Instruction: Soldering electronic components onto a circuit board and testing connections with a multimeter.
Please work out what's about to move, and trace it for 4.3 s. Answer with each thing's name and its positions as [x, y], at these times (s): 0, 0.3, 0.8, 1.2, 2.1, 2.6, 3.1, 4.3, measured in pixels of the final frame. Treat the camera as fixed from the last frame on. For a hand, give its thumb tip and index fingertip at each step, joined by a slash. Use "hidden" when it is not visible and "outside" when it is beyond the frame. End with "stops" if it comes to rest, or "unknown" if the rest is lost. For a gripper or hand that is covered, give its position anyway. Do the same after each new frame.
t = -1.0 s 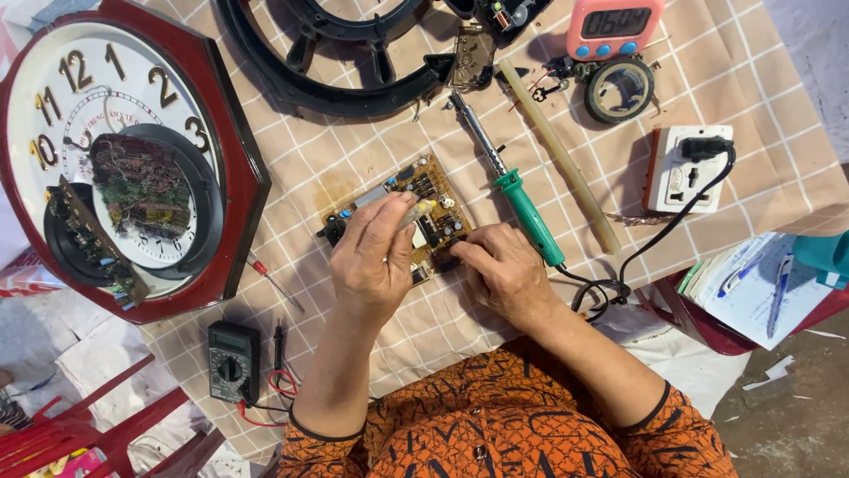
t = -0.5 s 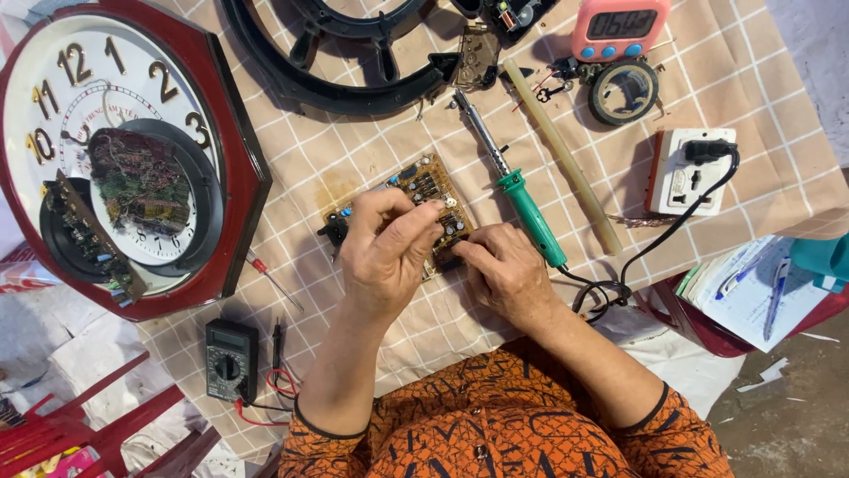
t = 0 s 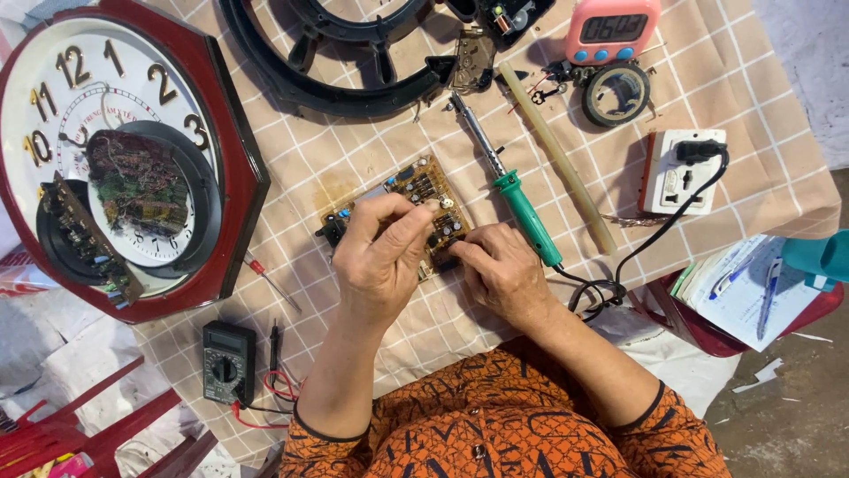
left hand: [429, 221]/[435, 204] [429, 224]/[435, 205] [428, 226]/[426, 207] [423, 228]/[421, 205] [435, 248]/[431, 234] [420, 257]/[420, 242] [426, 245]/[425, 236] [400, 234]/[393, 212]
right hand: [470, 251]/[458, 253] [468, 251]/[458, 252] [467, 252]/[457, 252] [466, 250]/[456, 250] [471, 247]/[463, 233] [479, 248]/[464, 236] [481, 248]/[468, 235] [473, 246]/[463, 242]

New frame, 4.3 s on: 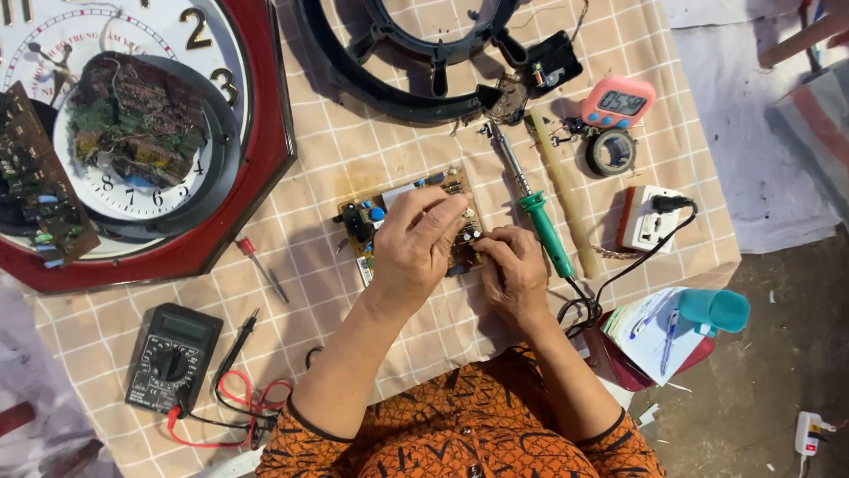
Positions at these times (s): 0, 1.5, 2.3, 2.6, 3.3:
small clear tool with yellow tip: hidden [386, 241] [393, 205] [406, 207] [409, 214]
left hand: [462, 216]/[467, 193] [376, 259]/[376, 247] [381, 231]/[385, 217] [413, 242]/[422, 228] [412, 252]/[410, 237]
right hand: [486, 252]/[478, 247] [489, 247]/[479, 247] [490, 247]/[479, 246] [490, 247]/[480, 246] [518, 250]/[492, 249]

